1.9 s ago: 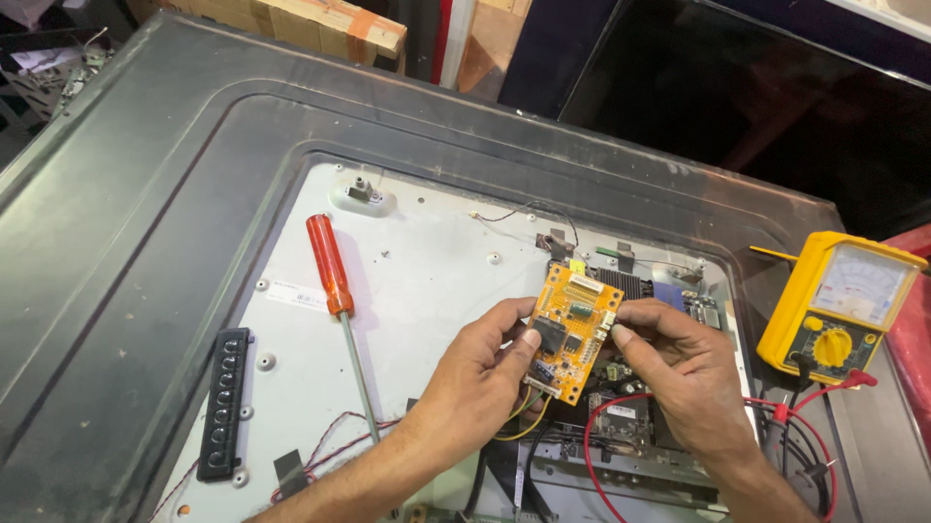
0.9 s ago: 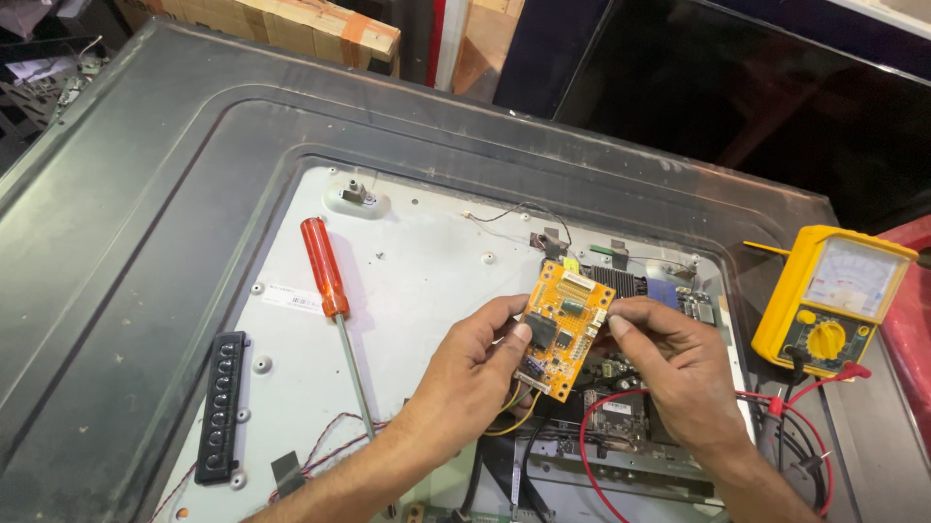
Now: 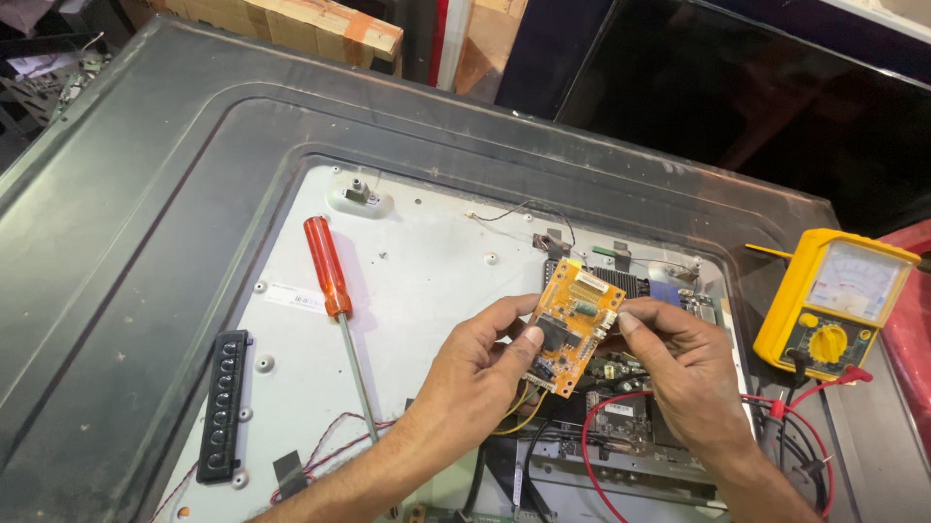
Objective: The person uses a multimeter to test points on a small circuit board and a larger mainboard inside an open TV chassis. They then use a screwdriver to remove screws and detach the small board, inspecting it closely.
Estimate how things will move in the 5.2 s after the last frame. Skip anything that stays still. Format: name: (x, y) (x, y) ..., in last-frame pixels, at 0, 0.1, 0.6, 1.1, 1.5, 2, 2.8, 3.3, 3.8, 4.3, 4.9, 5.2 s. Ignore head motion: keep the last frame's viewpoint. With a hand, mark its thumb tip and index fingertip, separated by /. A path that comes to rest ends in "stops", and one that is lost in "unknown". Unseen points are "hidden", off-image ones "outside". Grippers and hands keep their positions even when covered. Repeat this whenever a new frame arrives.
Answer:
small orange circuit board: (572, 327) (572, 327) (571, 327) (571, 329) (569, 331) (568, 332) (497, 268) (524, 305) (534, 322) (536, 324) (546, 329) (546, 327)
thin wire with white plug: (471, 215) (471, 215) (471, 215) (471, 215) (471, 215) (471, 215) (471, 215) (471, 215) (472, 214) (546, 178) (636, 292) (631, 275)
left hand: (537, 335)/(558, 307) (536, 336)/(557, 309) (533, 332)/(554, 305) (536, 333)/(557, 308) (534, 332)/(558, 311) (534, 330)/(559, 312) (461, 268)/(483, 250) (479, 297)/(498, 287) (486, 309)/(510, 296) (487, 314)/(512, 303) (499, 319)/(521, 306) (502, 317)/(525, 306)
right hand: (627, 323)/(603, 316) (626, 322)/(603, 314) (625, 327)/(607, 315) (624, 329)/(606, 316) (624, 328)/(604, 316) (623, 330)/(604, 318) (703, 306)/(677, 295) (601, 233)/(600, 211) (522, 216)/(524, 198) (583, 228)/(574, 218) (614, 307)/(595, 294) (623, 303)/(614, 292)

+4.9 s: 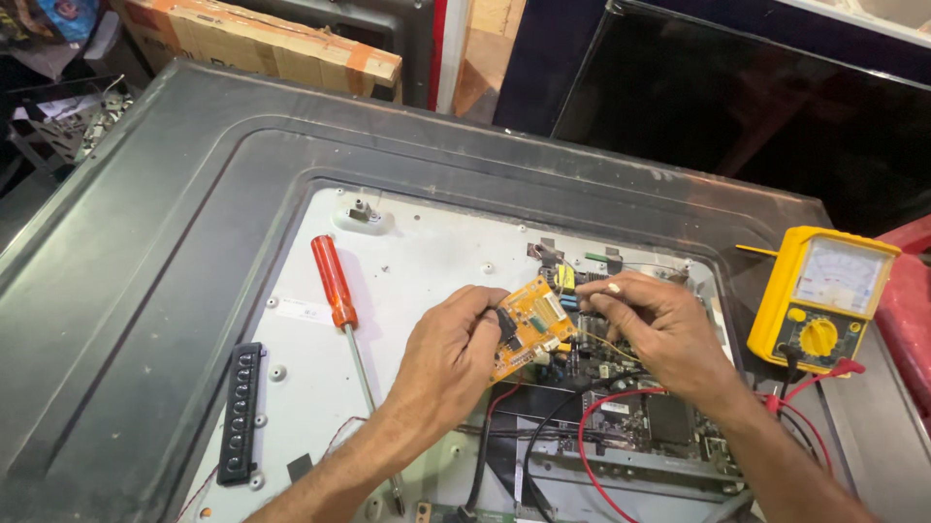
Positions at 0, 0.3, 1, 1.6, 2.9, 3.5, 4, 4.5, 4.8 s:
thin wire with white plug: (612, 289) (608, 275) (580, 304) (574, 309) stops
right hand: (596, 305)/(578, 294) (604, 302)/(596, 292) (596, 319)/(592, 309) (592, 329)/(576, 314) stops

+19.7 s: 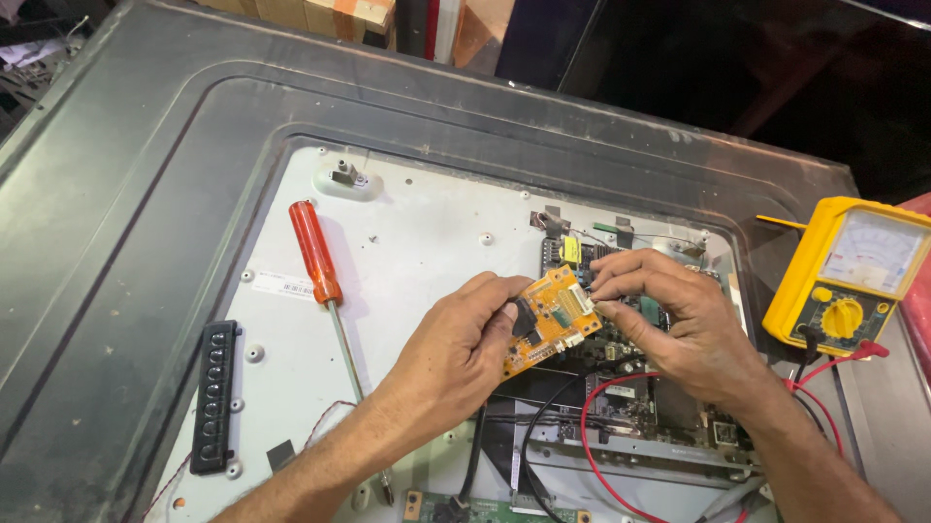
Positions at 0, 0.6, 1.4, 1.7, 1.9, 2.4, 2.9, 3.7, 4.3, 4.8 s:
thin wire with white plug: (589, 302) (588, 303) (587, 295) (588, 294) (587, 295) (586, 294) (577, 296) (600, 284) (590, 306) (591, 304)
right hand: (607, 317)/(598, 302) (604, 317)/(599, 304) (604, 307)/(596, 287) (608, 306)/(598, 287) (604, 309)/(594, 289) (600, 318)/(590, 291) (588, 313)/(580, 295) (612, 297)/(599, 271) (601, 312)/(594, 303) (602, 302)/(596, 309)

